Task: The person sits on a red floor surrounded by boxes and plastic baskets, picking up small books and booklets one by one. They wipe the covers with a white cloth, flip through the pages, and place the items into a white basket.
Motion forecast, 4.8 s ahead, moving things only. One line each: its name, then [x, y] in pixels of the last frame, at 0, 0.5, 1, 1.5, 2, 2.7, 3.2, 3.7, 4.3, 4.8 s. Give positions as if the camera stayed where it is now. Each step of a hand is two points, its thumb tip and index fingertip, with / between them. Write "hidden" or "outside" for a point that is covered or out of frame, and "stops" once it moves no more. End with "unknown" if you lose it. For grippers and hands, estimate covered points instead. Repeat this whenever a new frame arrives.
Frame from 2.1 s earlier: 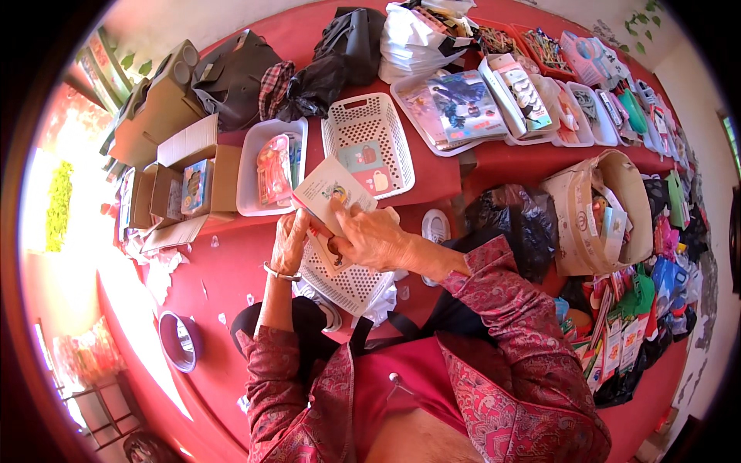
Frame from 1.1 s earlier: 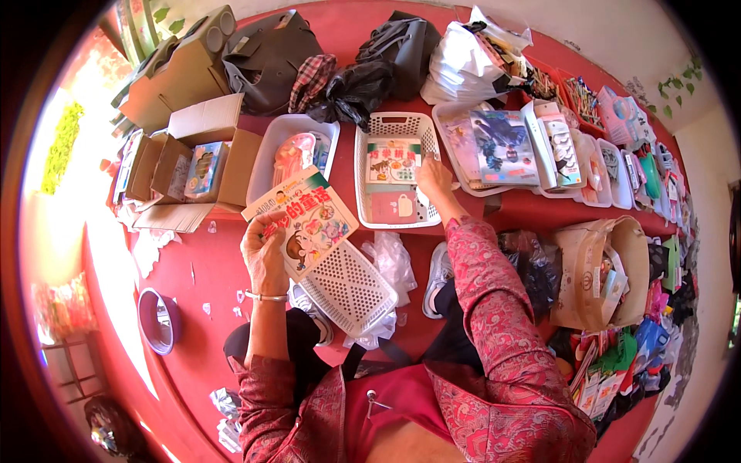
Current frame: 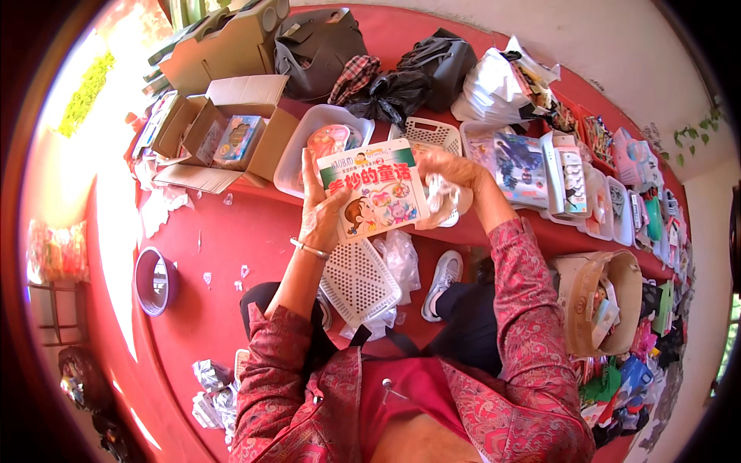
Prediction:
children's book with red title and cartoon cover: [374, 190] [372, 200] [421, 157] stops
white wiping cloth: [441, 199] [411, 246] [432, 190] [398, 204] [424, 208] [517, 217] [513, 216] [514, 210] [521, 242] [516, 234]
flat plastic case with anime artwork: [521, 169] [521, 169] [521, 169] [521, 169] [521, 169] [521, 169] [525, 171] [521, 168] [529, 193] [526, 190]
left hand: [350, 191]/[311, 150] [300, 176]/[314, 172] [318, 187]/[330, 192] [351, 206]/[358, 211] [380, 214]/[385, 221] [388, 223]/[393, 229] [396, 224]/[398, 230] stops
right hand: [414, 168]/[403, 176] [419, 205]/[405, 213] [439, 166]/[434, 175] [402, 184]/[404, 184] [403, 191]/[399, 189] [532, 195]/[530, 203] [520, 193]/[522, 204] [526, 196]/[528, 198] [533, 221]/[529, 228] [531, 214]/[527, 224]

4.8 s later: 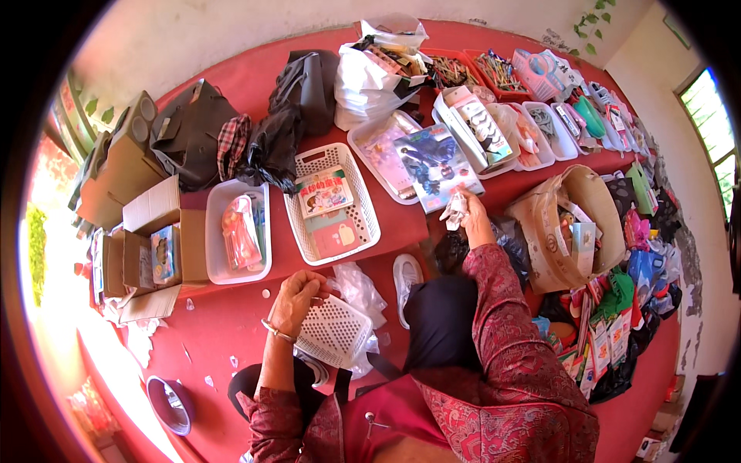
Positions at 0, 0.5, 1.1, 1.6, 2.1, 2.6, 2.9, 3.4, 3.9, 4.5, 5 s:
white wiping cloth: [454, 211] [506, 256] [441, 261] [345, 262] [360, 283] [376, 286] [359, 311] [395, 287] [425, 271] [400, 216] [390, 216]
flat plastic case with anime artwork: [439, 167] [479, 218] [339, 239] [239, 295] [266, 308] [246, 270] [260, 278] [289, 286] [301, 320] [267, 272] [272, 252]
left hand: [317, 280]/[324, 282] [317, 281]/[325, 282] [281, 265]/[308, 256] [218, 276]/[260, 255] [235, 297]/[247, 276] [230, 309]/[230, 283] [245, 306]/[246, 279] [219, 305]/[230, 285] [286, 315]/[289, 290] [242, 303]/[243, 289] [256, 293]/[258, 278]
right hand: [460, 184]/[460, 195] [507, 236]/[504, 228] [424, 228]/[420, 209] [326, 296]/[318, 278] [331, 319]/[318, 311] [344, 265]/[345, 228] [321, 288]/[312, 275] [360, 278]/[343, 256] [386, 262]/[369, 233] [395, 174]/[380, 189] [408, 179]/[394, 187]

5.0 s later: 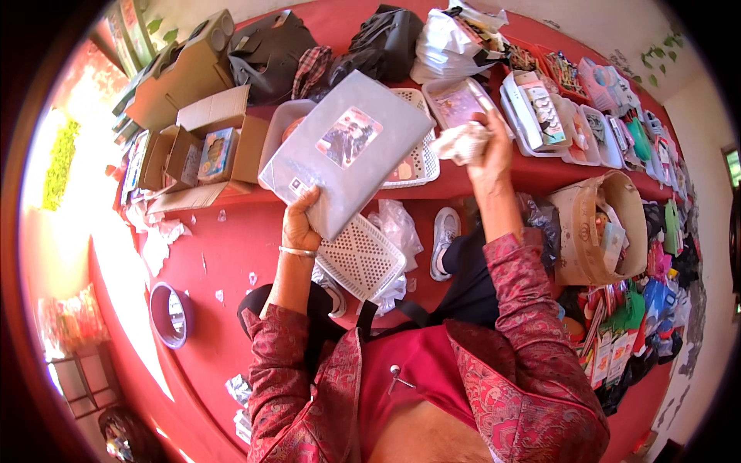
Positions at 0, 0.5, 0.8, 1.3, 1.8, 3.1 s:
white wiping cloth: [462, 142] [402, 131] [440, 157] [471, 135] [351, 190] [344, 149]
flat plastic case with anime artwork: [346, 150] [374, 182] [412, 211] [394, 196] [356, 165] [383, 175]
left hand: [314, 191]/[317, 180] [343, 212]/[345, 193] [378, 236]/[377, 231] [361, 233]/[359, 221] [332, 196]/[332, 189] [347, 203]/[344, 185]
right hand: [484, 114]/[471, 119] [408, 137]/[403, 120] [439, 137]/[437, 137] [476, 121]/[478, 121] [362, 169]/[363, 162] [370, 146]/[358, 136]

